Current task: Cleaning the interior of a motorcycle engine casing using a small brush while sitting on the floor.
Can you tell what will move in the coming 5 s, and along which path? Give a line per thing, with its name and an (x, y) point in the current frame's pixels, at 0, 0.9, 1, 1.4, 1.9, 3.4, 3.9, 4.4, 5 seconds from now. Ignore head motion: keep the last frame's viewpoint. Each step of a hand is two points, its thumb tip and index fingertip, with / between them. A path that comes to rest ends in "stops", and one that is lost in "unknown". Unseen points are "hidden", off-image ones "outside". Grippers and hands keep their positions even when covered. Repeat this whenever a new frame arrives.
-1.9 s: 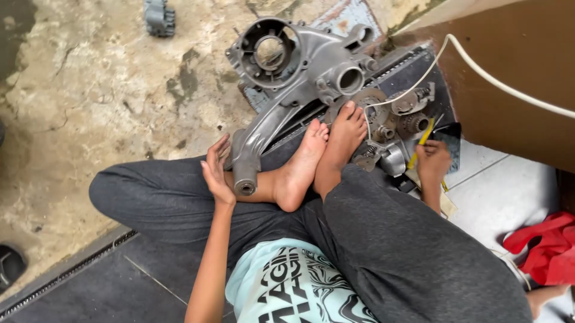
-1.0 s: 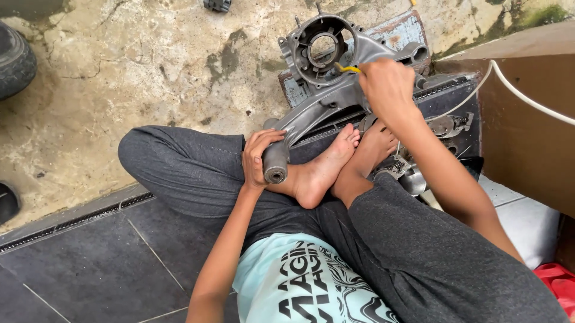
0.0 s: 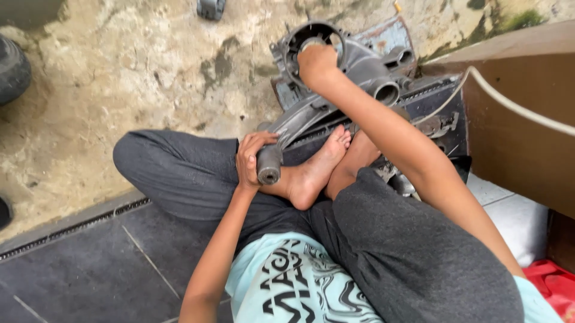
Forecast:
yellow-handled wire brush: hidden (319, 83) (318, 84) (316, 86) (314, 75) (299, 76) (299, 77) (299, 78) (301, 71)
large grey engine casing: (346, 76) (334, 91) (333, 91) (336, 90) (337, 89) (340, 83) (342, 83) (340, 84) (345, 85)
right hand: (310, 64)/(316, 67) (326, 81)/(333, 81) (328, 82)/(334, 87) (326, 88)/(326, 89) (324, 82)/(324, 75) (317, 91)/(307, 80) (317, 90)/(310, 83) (315, 97)/(307, 83) (315, 85)/(307, 72)

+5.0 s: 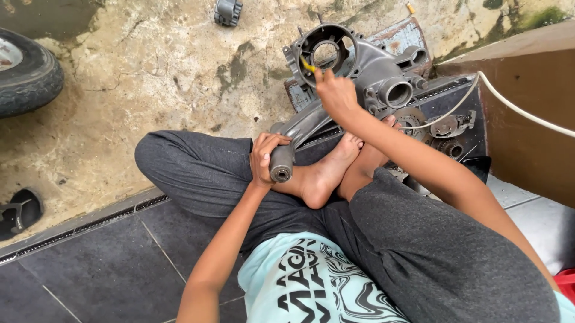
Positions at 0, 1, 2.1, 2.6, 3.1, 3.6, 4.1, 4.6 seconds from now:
yellow-handled wire brush: (311, 67) (310, 75) (319, 78) (324, 81) (446, 103) (443, 72) (420, 75) (426, 70)
large grey engine casing: (356, 79) (355, 77) (359, 84) (354, 84) (355, 75) (364, 68) (367, 63) (367, 64)
left hand: (267, 155)/(291, 145) (271, 153)/(289, 143) (275, 158)/(294, 144) (277, 170)/(298, 157) (272, 156)/(299, 152) (270, 149)/(297, 151) (275, 148)/(299, 147) (276, 148)/(300, 148)
right hand: (326, 81)/(318, 68) (319, 93)/(319, 88) (327, 94)/(325, 85) (333, 95)/(330, 85) (435, 120)/(441, 116) (413, 109)/(437, 89) (394, 116)/(415, 97) (407, 116)/(427, 95)

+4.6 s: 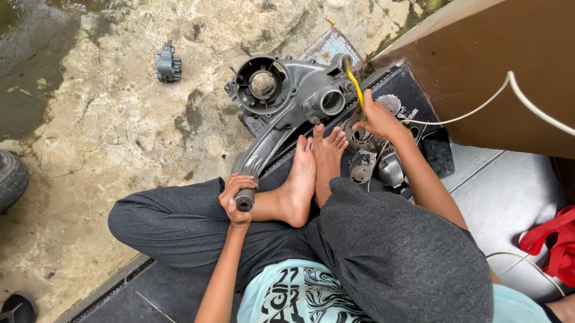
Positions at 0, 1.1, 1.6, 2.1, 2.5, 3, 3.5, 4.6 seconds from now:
yellow-handled wire brush: (356, 85) (505, 108) (425, 75) (175, 114) (182, 102) (200, 92) (407, 168) (404, 151)
large grey engine casing: (292, 100) (290, 99) (292, 97) (288, 101) (280, 93) (283, 94) (283, 94) (287, 90)
flat round clutch plate: (360, 133) (418, 123) (358, 114) (213, 142) (215, 133) (216, 125) (211, 124) (211, 124)
left hand: (230, 199)/(257, 189) (230, 195)/(258, 185) (229, 199)/(256, 186) (225, 204)/(249, 190) (223, 193)/(246, 182) (221, 188)/(247, 180) stops
right hand: (353, 130)/(364, 106) (437, 115)/(484, 110) (372, 99)/(404, 82) (203, 127)/(192, 108) (197, 96)/(199, 112) (201, 114)/(206, 109) (405, 189)/(401, 184) (369, 176)/(398, 169)

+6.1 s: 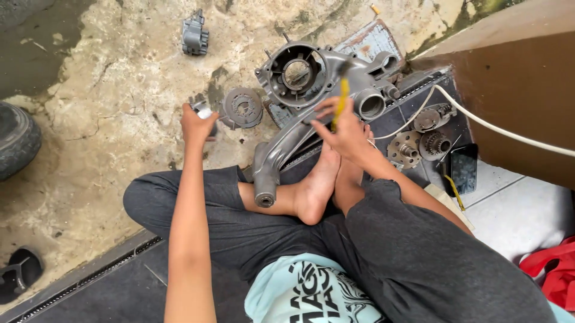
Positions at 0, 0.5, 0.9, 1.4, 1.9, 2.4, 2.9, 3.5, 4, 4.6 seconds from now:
yellow-handled wire brush: (342, 97) (444, 161) (462, 85) (415, 167) (277, 98) (448, 177) (467, 157) (493, 136) (495, 141) (537, 164)
small shiny metal cover: (203, 114) (185, 115) (184, 112) (185, 116) (185, 116) (185, 116) (185, 116) (191, 110) (188, 116) (188, 116)
domed metal cover: (432, 118) (432, 118) (422, 114) (369, 158) (237, 128) (190, 84) stops
round toothed gear hub: (435, 144) (435, 144) (435, 144) (435, 144) (435, 144) (435, 144) (435, 144) (435, 135) (436, 143) (468, 154)
left hand: (222, 115)/(198, 108) (197, 116)/(168, 114) (194, 105)/(170, 109) (240, 120)/(252, 112) (254, 137)/(235, 111) (196, 92)/(175, 73) (199, 83)/(174, 70) (203, 110)/(188, 109) (351, 132)/(355, 128) (426, 149)/(431, 144)
right hand: (315, 123)/(331, 105) (416, 147)/(428, 159) (401, 114)/(455, 103) (358, 169)/(383, 143) (253, 152)/(278, 106) (337, 126)/(344, 119) (336, 128)/(349, 118) (330, 122)/(347, 111) (431, 142)/(487, 146) (464, 151)/(512, 160)

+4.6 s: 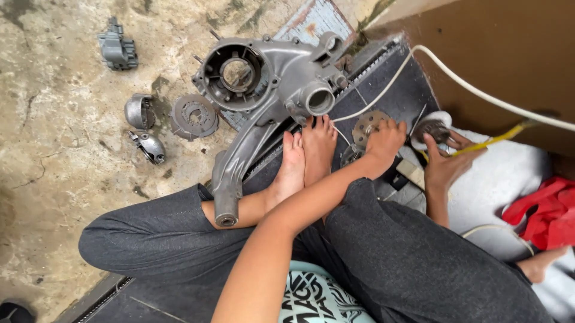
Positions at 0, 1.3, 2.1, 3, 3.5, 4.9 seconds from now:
yellow-handled wire brush: (496, 139) (352, 145) (273, 133) (276, 123) (281, 110) (377, 136)
round toothed gear hub: (432, 134) (266, 162) (165, 169) (156, 76) (162, 74) (162, 74)
perforated metal disc with hub: (371, 129) (258, 156) (162, 159) (157, 74) (155, 85) (168, 120)
small grey metal housing: (351, 156) hidden hidden hidden hidden (340, 158)
left hand: (392, 135)/(395, 129) (243, 151)/(265, 144) (183, 170)/(155, 148) (174, 78)/(142, 73) (178, 87)/(143, 85) (178, 117)/(162, 113)
right hand: (426, 136)/(472, 138) (275, 183)/(278, 156) (236, 177)/(262, 152) (249, 150)/(271, 140) (256, 137)/(275, 131) (331, 168)/(366, 151)

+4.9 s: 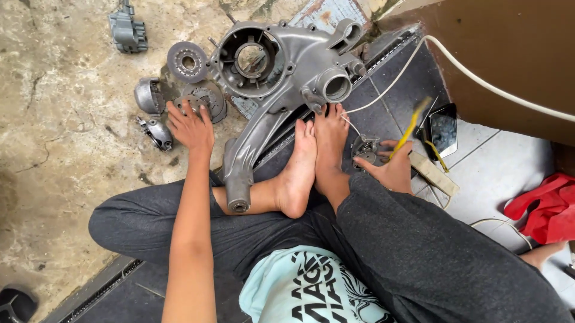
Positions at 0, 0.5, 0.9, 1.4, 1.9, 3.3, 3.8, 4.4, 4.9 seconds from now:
yellow-handled wire brush: (409, 130) (427, 146) (303, 125) (280, 99) (288, 90) (308, 69) (308, 67) (329, 69) (365, 15)
large grey engine casing: (290, 79) (290, 79) (290, 79) (290, 79) (290, 79) (290, 79) (283, 84) (278, 92) (273, 81)
small grey metal housing: (367, 152) (379, 145) (272, 151) (163, 140) (210, 135) (201, 135) (193, 146) stops
left hand: (200, 105)/(183, 100) (201, 141)/(212, 131) (286, 187)/(254, 134) (149, 135)/(140, 135) (217, 133)/(187, 124) (184, 122)/(192, 117) (210, 201)/(235, 192) (211, 202)/(234, 199) (216, 186)/(234, 192)
right hand: (358, 161)/(395, 145) (318, 117)/(325, 111) (284, 186)/(268, 133) (270, 149)/(274, 120) (306, 109)/(315, 113) (324, 92)/(323, 93) (317, 92)/(326, 88) (340, 93)/(345, 95) (368, 35)/(370, 35)

